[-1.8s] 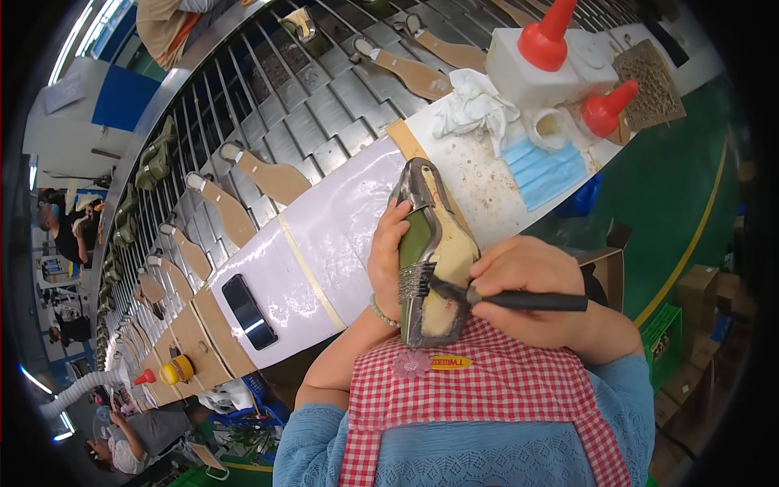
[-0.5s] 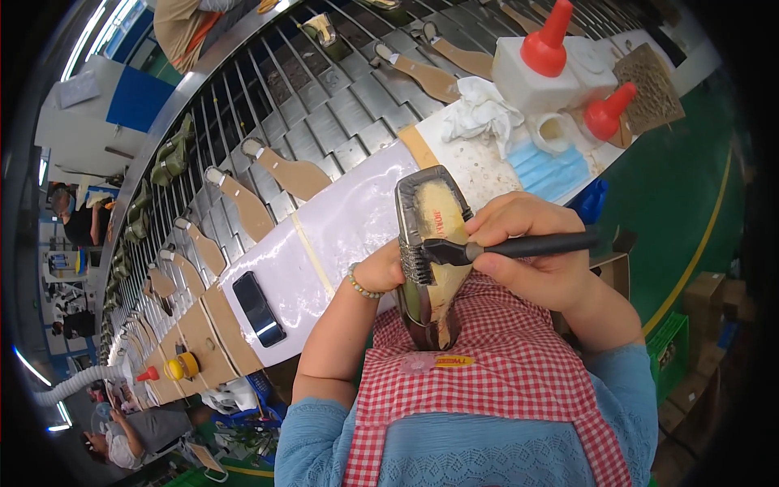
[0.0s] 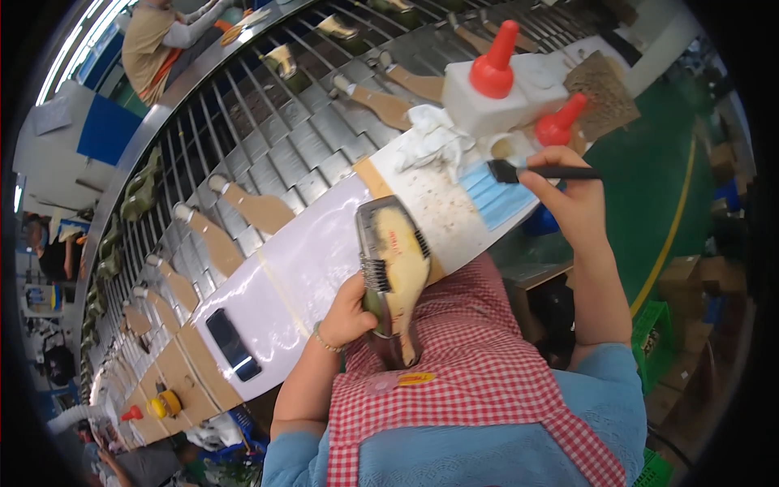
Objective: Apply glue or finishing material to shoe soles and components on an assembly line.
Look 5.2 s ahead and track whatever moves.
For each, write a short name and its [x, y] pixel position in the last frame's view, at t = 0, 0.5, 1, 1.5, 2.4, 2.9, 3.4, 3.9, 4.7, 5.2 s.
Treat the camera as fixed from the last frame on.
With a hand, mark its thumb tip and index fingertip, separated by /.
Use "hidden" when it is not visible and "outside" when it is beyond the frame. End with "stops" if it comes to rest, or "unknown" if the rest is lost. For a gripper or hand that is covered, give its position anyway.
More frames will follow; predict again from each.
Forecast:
black glue brush: [544, 172] [530, 151] [527, 154] [469, 289] [447, 347] [466, 270] [407, 277] [401, 267] [405, 268] [422, 235]
olive green shoe on a last: [393, 278] [338, 273] [342, 277] [391, 277] [394, 290] [300, 291] [341, 329] [340, 333] [325, 331] [242, 210]
left hand: [375, 314]/[396, 266] [284, 281]/[342, 250] [286, 278]/[352, 253] [344, 263]/[397, 257] [351, 278]/[400, 266] [309, 326]/[295, 257] [355, 321]/[315, 315] [356, 327]/[310, 318] [323, 319]/[287, 302] [184, 208]/[222, 177]
right hand: [528, 180]/[535, 169] [522, 159]/[529, 150] [545, 150]/[536, 157] [462, 307]/[458, 286] [429, 365]/[429, 348] [459, 282]/[458, 261] [393, 292]/[393, 278] [382, 278]/[386, 269] [389, 284]/[390, 271] [412, 241]/[418, 230]

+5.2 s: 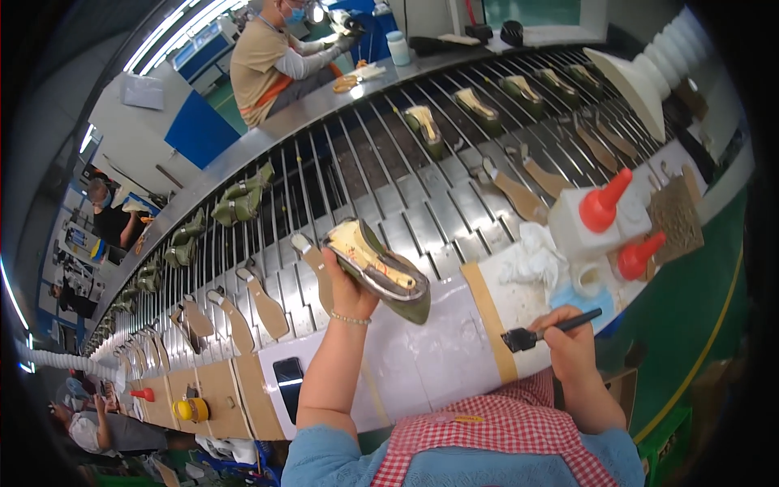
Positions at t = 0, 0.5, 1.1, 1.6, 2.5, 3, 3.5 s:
black glue brush: [551, 329] [548, 286] [549, 287] [540, 312] [511, 347] [509, 351] [498, 349]
olive green shoe on a last: [377, 268] [352, 148] [368, 148] stops
left hand: [321, 248]/[362, 230] [340, 142]/[343, 130] [268, 143]/[272, 152] [332, 321]/[316, 296] [371, 336]/[352, 317] [368, 339]/[349, 319] [365, 343]/[347, 323]
right hand: [545, 332]/[548, 324] [543, 292]/[546, 284] [544, 292]/[547, 284] [536, 309]/[537, 302] [518, 342]/[508, 341] [515, 350]/[495, 345] [504, 343]/[497, 343]

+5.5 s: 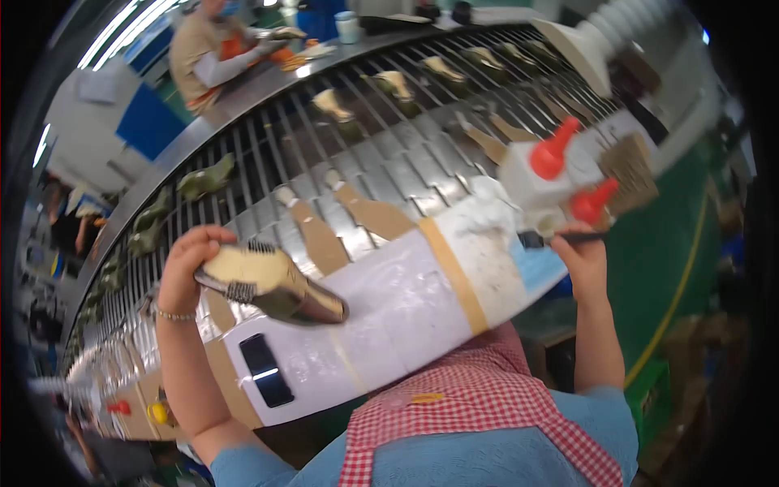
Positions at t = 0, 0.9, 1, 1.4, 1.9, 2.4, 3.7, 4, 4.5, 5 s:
black glue brush: [560, 239] [563, 223] [566, 222] [566, 230] [554, 301] [503, 352] [494, 365] [511, 347] [494, 340] [492, 359]
olive green shoe on a last: [270, 284] [335, 272] [333, 274] [372, 325] [427, 345] [428, 349] [422, 356] [377, 346] [419, 351] [421, 358]
left hand: [212, 247]/[228, 237] [365, 288]/[349, 266] [369, 286]/[347, 264] [429, 341]/[379, 284] [456, 342]/[410, 306] [444, 346]/[413, 313] [440, 354]/[403, 325] [415, 356]/[389, 312] [427, 390]/[435, 341] [428, 397]/[439, 350]
right hand: [553, 243]/[558, 233] [558, 229]/[562, 221] [560, 228]/[563, 220] [571, 224]/[563, 229] [556, 305]/[553, 292] [483, 361]/[488, 348] [471, 377]/[480, 364] [507, 363]/[503, 342] [476, 346]/[478, 328] [472, 378]/[472, 362]

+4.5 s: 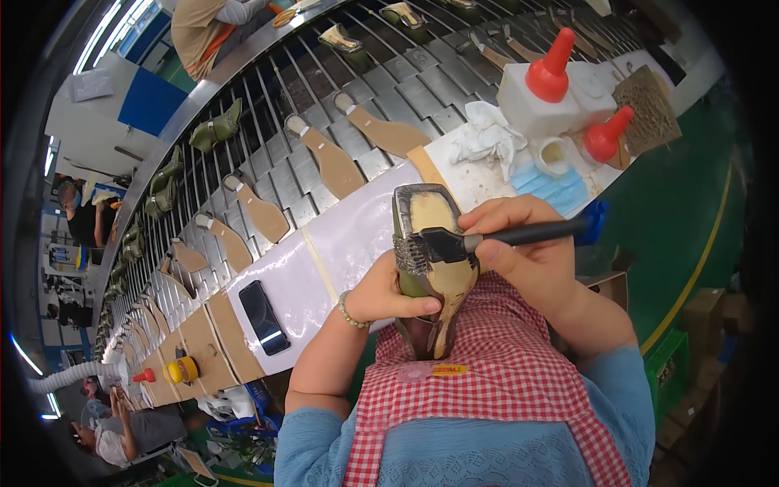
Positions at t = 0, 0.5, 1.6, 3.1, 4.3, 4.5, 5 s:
black glue brush: [505, 237] [505, 263] [567, 159] [485, 314] [502, 255] [466, 272] [445, 270]
olive green shoe on a last: [432, 268] [433, 275] [399, 274] [411, 279] [353, 298] [370, 315] [368, 317]
left hand: [436, 306]/[447, 253] [437, 314]/[451, 263] [391, 295]/[400, 256] [399, 263]/[412, 243] [392, 309]/[364, 264] [407, 331]/[355, 280] [403, 341]/[350, 290]
right hand: [485, 243]/[486, 223] [483, 285]/[481, 265] [562, 167]/[569, 156] [469, 332]/[469, 317] [497, 262]/[494, 245] [451, 278]/[454, 263] [425, 280]/[428, 268]

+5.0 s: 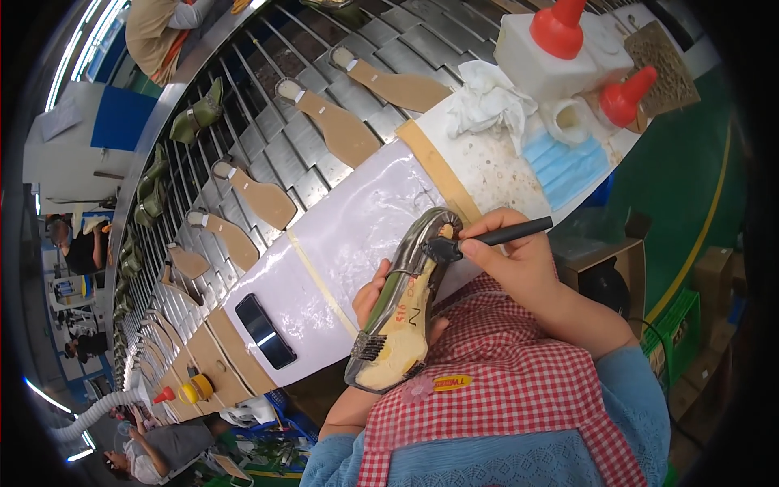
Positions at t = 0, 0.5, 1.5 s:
black glue brush: [489, 237] [478, 270] [519, 157]
olive green shoe on a last: [403, 301] [401, 302] [228, 42]
left hand: [444, 322]/[379, 274] [439, 323]/[379, 275] [234, 52]/[228, 38]
right hand: [468, 251]/[470, 237] [455, 282]/[461, 268] [503, 169]/[509, 153]

